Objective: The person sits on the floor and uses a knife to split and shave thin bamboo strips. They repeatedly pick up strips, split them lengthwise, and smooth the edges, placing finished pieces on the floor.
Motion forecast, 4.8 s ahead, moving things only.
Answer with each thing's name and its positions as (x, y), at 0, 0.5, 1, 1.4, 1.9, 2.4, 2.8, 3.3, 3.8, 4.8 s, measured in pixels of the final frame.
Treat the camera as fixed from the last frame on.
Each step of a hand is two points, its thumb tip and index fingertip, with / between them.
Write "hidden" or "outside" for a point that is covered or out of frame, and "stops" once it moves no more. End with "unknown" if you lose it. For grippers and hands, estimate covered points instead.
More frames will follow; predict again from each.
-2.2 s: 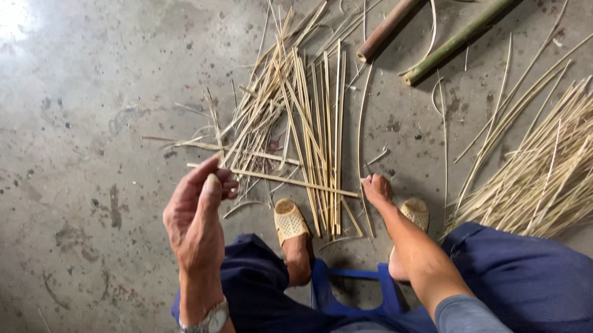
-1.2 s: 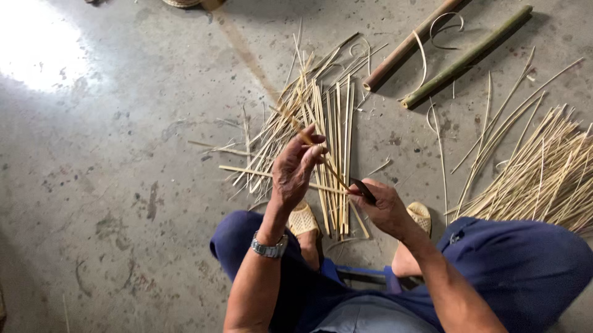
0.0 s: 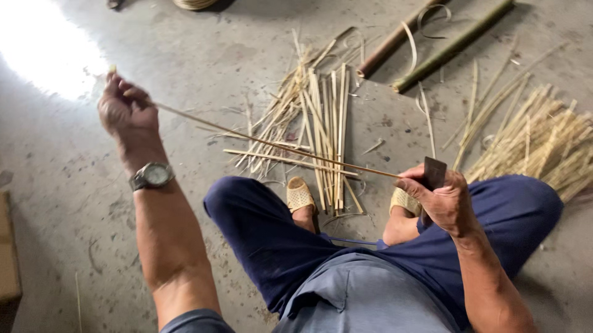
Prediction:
knife with wooden handle: (432, 185) (451, 220) (528, 225) (540, 245) (442, 193) (460, 198) (431, 223) (405, 238) (395, 250) (396, 273)
long bamboo strip: (255, 140) (272, 173) (356, 164) (376, 176) (382, 167) (390, 200) (380, 212) (374, 225) (379, 236) (336, 183)
left hand: (107, 78)/(111, 71) (167, 119)/(173, 116) (205, 126)/(207, 118) (211, 135)/(215, 129) (367, 199)/(361, 156) (386, 209)/(386, 196) (375, 225)/(377, 206) (376, 237)/(381, 215) (379, 241)/(386, 225) (391, 256)/(396, 237)
right hand: (400, 186)/(403, 180) (403, 204)/(413, 196) (501, 173)/(506, 171) (486, 173)/(491, 169) (416, 183)/(422, 177) (450, 209)/(427, 190) (415, 229)/(409, 203) (408, 255)/(398, 223) (408, 264)/(397, 233) (409, 271)/(399, 253)

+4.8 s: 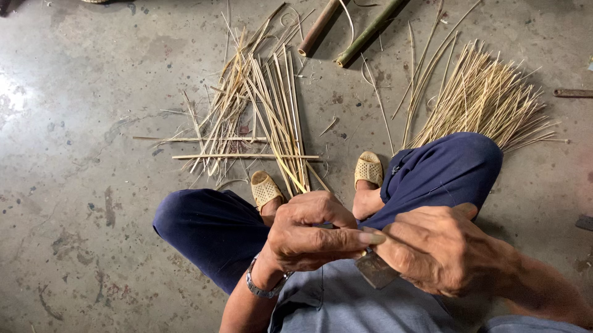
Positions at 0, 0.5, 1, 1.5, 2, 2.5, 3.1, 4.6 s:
knife with wooden handle: (378, 267) (383, 246) (384, 254) (384, 255) (377, 269) (379, 269) (379, 249) (373, 222)
long bamboo strip: (298, 185) (300, 182) (295, 187) (298, 187) (295, 190) (294, 193) (294, 198) (357, 218)
left hand: (370, 255)/(373, 237) (367, 243)/(368, 226) (365, 252)/(368, 229) (367, 250)/(368, 231) (368, 256)/(369, 239) (367, 258)/(370, 239) (364, 247)/(365, 232) (358, 241)/(356, 205)
right hand: (390, 261)/(377, 247) (386, 257)/(368, 231) (389, 258)/(373, 237) (388, 256)/(370, 233) (391, 263)/(376, 243) (391, 263)/(377, 245) (395, 263)/(375, 231) (379, 237)/(367, 217)

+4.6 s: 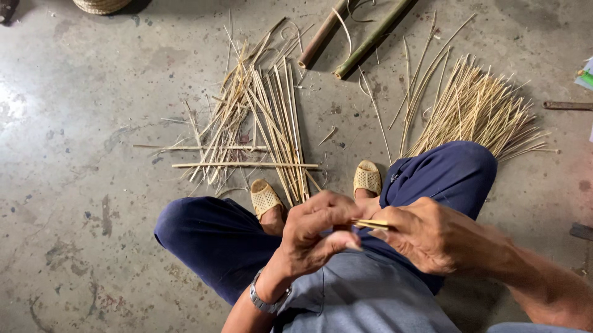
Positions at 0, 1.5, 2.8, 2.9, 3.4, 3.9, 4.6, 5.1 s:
knife with wooden handle: (372, 228) (359, 212) (371, 209) (369, 211) (379, 204) (357, 215) (369, 208) (359, 206)
long bamboo strip: (357, 223) (373, 212) (419, 201) (419, 199) (426, 199) (428, 199) (440, 189) (447, 178)
left hand: (358, 245)/(356, 210) (345, 203)/(345, 178) (336, 208)/(332, 190) (339, 210)/(335, 193) (335, 209)/(328, 183) (340, 206)/(340, 186) (337, 217)/(338, 202) (352, 212)/(352, 198)
right hand: (379, 243)/(366, 222) (373, 229)/(365, 209) (378, 226)/(365, 204) (372, 230)/(363, 209) (381, 222)/(365, 206) (363, 229)/(365, 219) (378, 223)/(365, 214) (363, 225)/(358, 211)

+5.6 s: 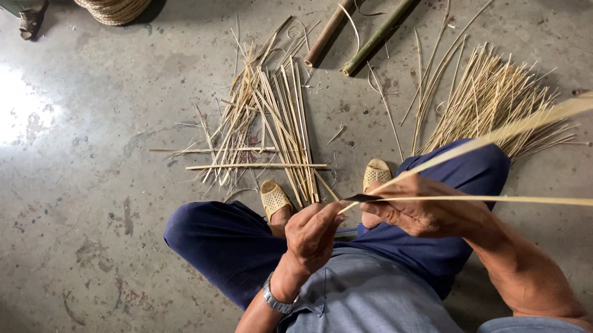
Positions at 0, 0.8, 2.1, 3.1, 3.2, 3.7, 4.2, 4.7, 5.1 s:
knife with wooden handle: (365, 198) (358, 199) (358, 191) (340, 225) (341, 225) (345, 254) (372, 184) (481, 128) (454, 134)
long bamboo strip: (454, 154) (462, 161) (456, 153) (380, 130) (369, 129) (312, 113) (281, 82) (218, 75) (203, 69)
thin pale bamboo sliver: hidden hidden hidden (410, 126) (392, 125) (320, 92) (287, 70) (429, 38) hidden
left hand: (343, 212)/(344, 200) (343, 209)/(333, 184) (329, 212)/(331, 193) (371, 190)/(381, 182) (368, 183)/(377, 177) (325, 121)/(333, 117) (315, 113)/(319, 104) (279, 138)/(281, 128) (281, 157)/(281, 145)
right hand: (368, 216)/(359, 204) (365, 216)/(353, 207) (364, 209)/(349, 196) (356, 234)/(352, 231) (356, 236)/(361, 233) (355, 262)/(358, 258) (345, 184)/(344, 181) (449, 114)/(448, 116) (421, 146)/(433, 156)

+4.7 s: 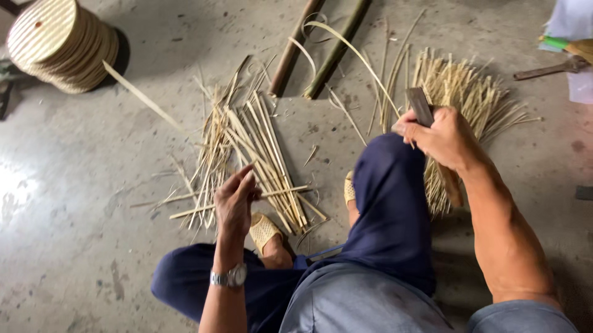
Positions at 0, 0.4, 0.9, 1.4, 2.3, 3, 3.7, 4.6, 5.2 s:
knife with wooden handle: (432, 134) (406, 145) (371, 160) (322, 186) hidden (335, 270) (336, 280) (338, 284) (341, 284)
long bamboo strip: (181, 130) (166, 127) (331, 101) (277, 148) (321, 247) (318, 266) (318, 274) (320, 280) (249, 243)
left hand: (250, 177)/(251, 165) (257, 194)/(255, 181) (336, 215)/(336, 202) (213, 147)/(215, 110) (324, 258)/(315, 244) (322, 270)/(312, 255) (325, 274)/(313, 263) (323, 284)/(311, 271) (324, 284)/(309, 272)
right hand: (401, 126)/(401, 128) (393, 155)/(406, 162) (342, 151)/(334, 141) (304, 189)/(308, 184) (358, 255)/(342, 239) (353, 278)/(324, 260) (355, 281)/(322, 262) (360, 286)/(326, 269) (359, 284)/(331, 264)

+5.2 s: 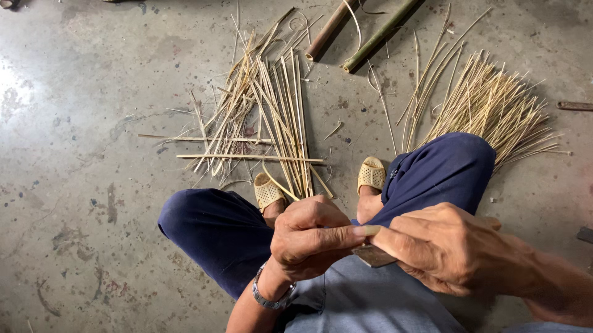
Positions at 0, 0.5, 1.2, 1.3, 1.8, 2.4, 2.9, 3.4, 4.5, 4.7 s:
knife with wooden handle: (377, 255) (371, 255) (379, 229) (380, 225) (369, 228) (362, 214) (361, 201) (377, 191) (372, 191) (386, 185)
long bamboo strip: (292, 194) (293, 204) (348, 233) (351, 217) (355, 222) (357, 212) (368, 201) (403, 188) (434, 184) (444, 180)
left hand: (368, 250)/(362, 234) (364, 252)/(360, 238) (359, 246)/(353, 219) (350, 232)/(344, 204) (355, 227)/(352, 209) (350, 217)/(347, 203) (341, 210)/(343, 195) (335, 204)/(333, 190) (352, 212)/(348, 181) (333, 199)/(333, 182)
right hand: (392, 260)/(374, 234) (394, 259)/(384, 245) (376, 242)/(375, 235) (382, 238)/(374, 219) (375, 238)/(361, 208) (365, 231)/(358, 215) (371, 220)/(356, 205) (383, 209)/(368, 194) (382, 209)/(369, 197) (391, 206)/(378, 195)

